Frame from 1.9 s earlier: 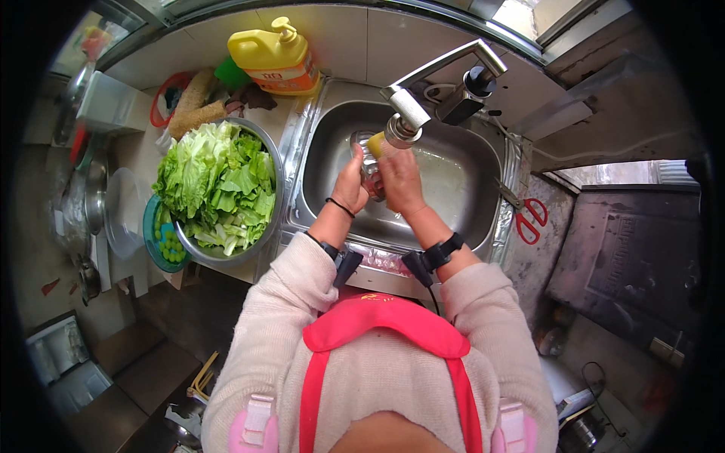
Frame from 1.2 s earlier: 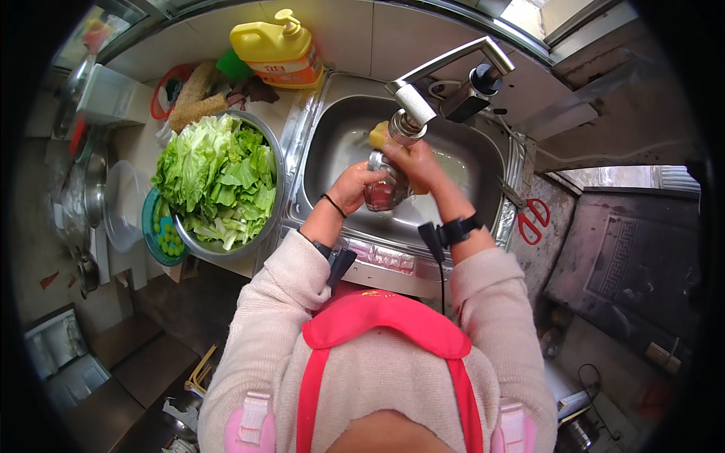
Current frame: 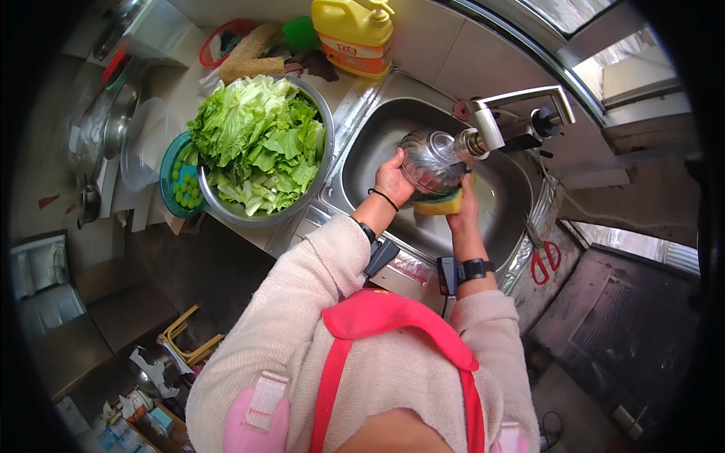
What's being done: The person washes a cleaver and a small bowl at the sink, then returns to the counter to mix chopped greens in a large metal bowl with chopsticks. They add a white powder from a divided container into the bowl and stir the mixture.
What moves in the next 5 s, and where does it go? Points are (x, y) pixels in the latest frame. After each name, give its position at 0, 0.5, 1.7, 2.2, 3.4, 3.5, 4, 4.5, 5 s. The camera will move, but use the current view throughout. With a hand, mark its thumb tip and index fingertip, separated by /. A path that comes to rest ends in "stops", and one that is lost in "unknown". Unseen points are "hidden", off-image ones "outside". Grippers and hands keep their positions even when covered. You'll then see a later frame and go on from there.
small steel bowl: (431, 162) (435, 163) (441, 194) (433, 209) (424, 183) (426, 179) (443, 160) stops
yellow and green sponge: (439, 202) (461, 203) (455, 200) (439, 189) (477, 196) (470, 212) (440, 206) (453, 198) (440, 199)
left hand: (399, 150)/(414, 150) (468, 188)/(469, 169) (428, 167)/(424, 163) (428, 173)/(429, 181) (400, 185)/(403, 167) (401, 184)/(404, 166) (424, 177)/(421, 171) (416, 159)/(414, 146) (422, 167)/(416, 158)
right hand: (467, 173)/(459, 169) (456, 173)/(456, 162) (446, 180)/(450, 175) (424, 196)/(423, 192) (478, 171)/(485, 169) (471, 173)/(475, 176) (449, 183)/(456, 172) (462, 165)/(468, 161) (456, 167)/(459, 161)

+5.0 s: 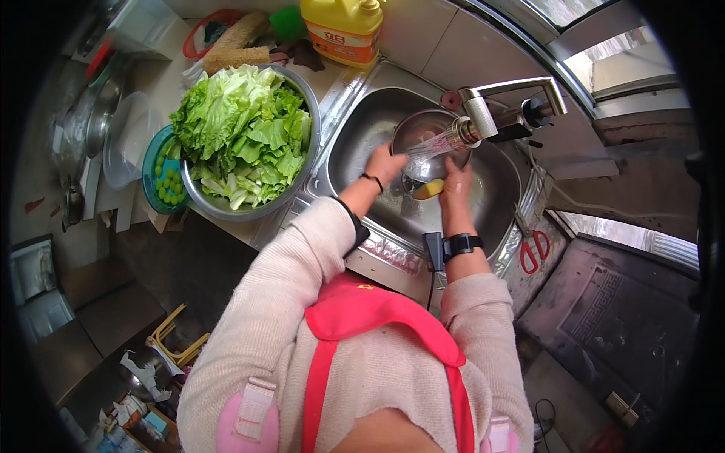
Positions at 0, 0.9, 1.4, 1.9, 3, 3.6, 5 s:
small steel bowl: (431, 147) (411, 153) (407, 146) (419, 154) (428, 157) (421, 178) (388, 162)
yellow and green sponge: (428, 189) (431, 203) (422, 205) (432, 203) (438, 202) (432, 191) (438, 204)
left hand: (409, 157)/(403, 148) (419, 165)/(425, 147) (424, 161)/(429, 144) (398, 154)/(391, 135) (401, 156)/(401, 137) (416, 162)/(398, 147) (378, 158)/(363, 137)
right hand: (444, 156)/(447, 151) (437, 158)/(439, 157) (432, 161)/(431, 163) (447, 163)/(453, 159) (445, 166)/(449, 160) (441, 155)/(436, 153) (446, 172)/(437, 170)

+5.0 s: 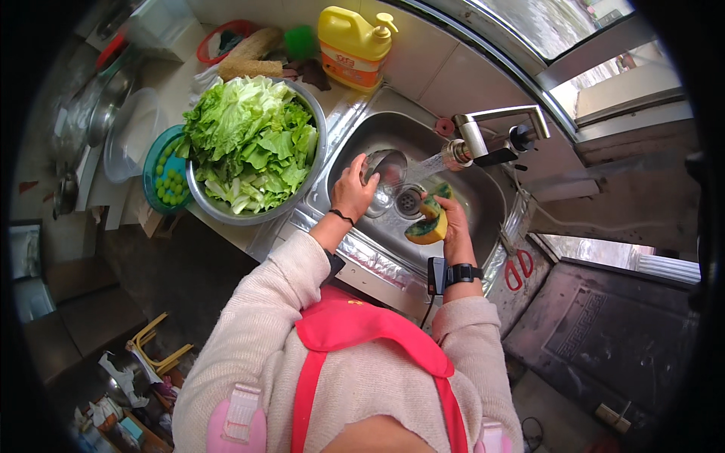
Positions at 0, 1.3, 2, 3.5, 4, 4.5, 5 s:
small steel bowl: (384, 181) (400, 188) (428, 208) (401, 196) (418, 198) (388, 195) (386, 193)
yellow and green sponge: (428, 223) (327, 100) stops
left hand: (375, 177)/(362, 156) (385, 175)/(379, 170) (408, 185)/(404, 183) (396, 183)/(398, 175) (406, 176)/(419, 166) (369, 171)/(382, 159) (371, 170)/(383, 154)
right hand: (437, 193)/(428, 191) (413, 160)/(412, 150) (421, 183)/(417, 179) (402, 194)/(406, 176) (432, 181)/(424, 172) (501, 174)/(517, 165) (475, 190)/(490, 177)

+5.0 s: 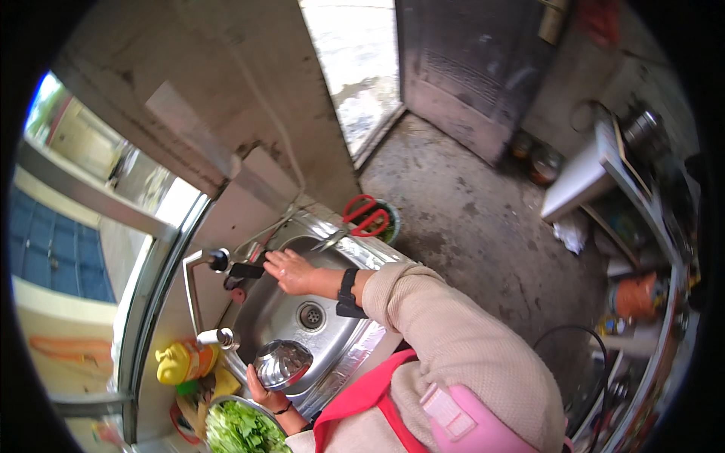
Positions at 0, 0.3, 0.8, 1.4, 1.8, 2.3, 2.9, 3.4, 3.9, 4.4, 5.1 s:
small steel bowl: (282, 364) (285, 350) (427, 314) (605, 251) (630, 256) (651, 315) (630, 358) (620, 380) hidden hidden hidden
left hand: (262, 375)/(250, 366) (264, 356)/(251, 347) (398, 307)/(406, 295) (604, 234)/(614, 226) (632, 240)/(637, 236) (657, 299)/(660, 301) (636, 347)/(635, 346) (635, 329)/(630, 329) (635, 301)/(630, 300) stops
right hand: (280, 282)/(269, 266) (340, 303)/(333, 289) (507, 314)/(507, 300) (595, 362)/(599, 356) (614, 364)/(615, 363) (617, 380)/(617, 381) (627, 371)/(624, 372) (615, 387)/(612, 386) (609, 397)/(608, 390) (603, 395)/(603, 389) (603, 396)/(600, 396)

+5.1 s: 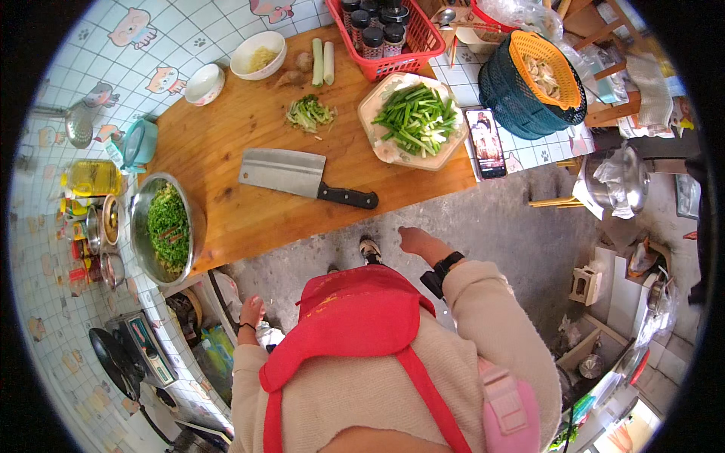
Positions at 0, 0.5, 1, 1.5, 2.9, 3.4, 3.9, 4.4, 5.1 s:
large metal bowl of chopped greens: (165, 228) (165, 228) (165, 228) (169, 227) (171, 223) (172, 221) (186, 214) stops
pair of wooden chopsticks: (171, 236) (171, 236) (171, 236) (173, 226) (203, 203) (226, 183) (156, 100) stops
teal divided seasoning container: (142, 145) (142, 145) (142, 145) (142, 145) (142, 145) (142, 145) (142, 145) (141, 146) (127, 210)
blue lid with clear center: (134, 143) (134, 143) (134, 143) (134, 143) (134, 143) (134, 143) (134, 143) (143, 138) (131, 203)
left hand: (260, 300)/(259, 296) (249, 294)/(249, 289) (216, 295)/(218, 286) (161, 272)/(166, 261) (172, 265)/(172, 257) (167, 262)/(171, 257) (138, 191)/(144, 187) (153, 152)/(155, 149) (146, 219)/(146, 216)
right hand: (401, 245)/(399, 233) (322, 262)/(324, 257) (241, 257)/(248, 215) (180, 226)/(180, 216) (174, 216)/(176, 212) (184, 194)/(190, 196) (217, 214)/(216, 185) (266, 233)/(272, 210) (258, 266)/(262, 259)

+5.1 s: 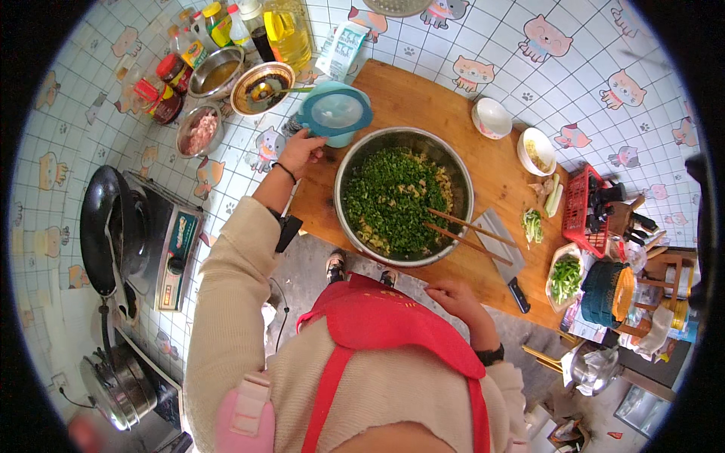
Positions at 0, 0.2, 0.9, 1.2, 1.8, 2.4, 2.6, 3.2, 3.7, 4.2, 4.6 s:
large metal bowl of chopped greens: (403, 197) (402, 195) (416, 97) stops
teal divided seasoning container: (334, 116) (305, 128) (318, 202) (331, 205) (337, 208) (372, 215) (387, 214) (359, 171) (347, 155) (354, 144) (347, 146)
blue lid with clear center: (335, 111) (307, 125) (321, 211) (340, 215) (419, 216) (426, 214) stops
small seasoning spoon: hidden hidden hidden hidden (340, 207) (372, 216) (385, 214) (380, 195) (361, 193) (373, 177) (427, 96)
left hand: (323, 139)/(322, 135) (297, 156)/(295, 153) (307, 246)/(308, 237) (326, 246)/(327, 240) (325, 239)/(327, 245) (353, 249)/(355, 247) (366, 246)/(365, 248) (343, 208)/(340, 209) (332, 193)/(331, 197) (331, 183)/(333, 190) (326, 186)/(328, 192)
right hand: (431, 295)/(429, 289) (412, 285)/(403, 269) (383, 220)/(383, 233) (377, 225)/(377, 234) (442, 242)/(443, 249) (389, 231)/(395, 228) (398, 230)/(401, 226) (396, 198)/(401, 198) (373, 188)/(372, 193) (402, 168)/(401, 175) (453, 93)/(452, 100)

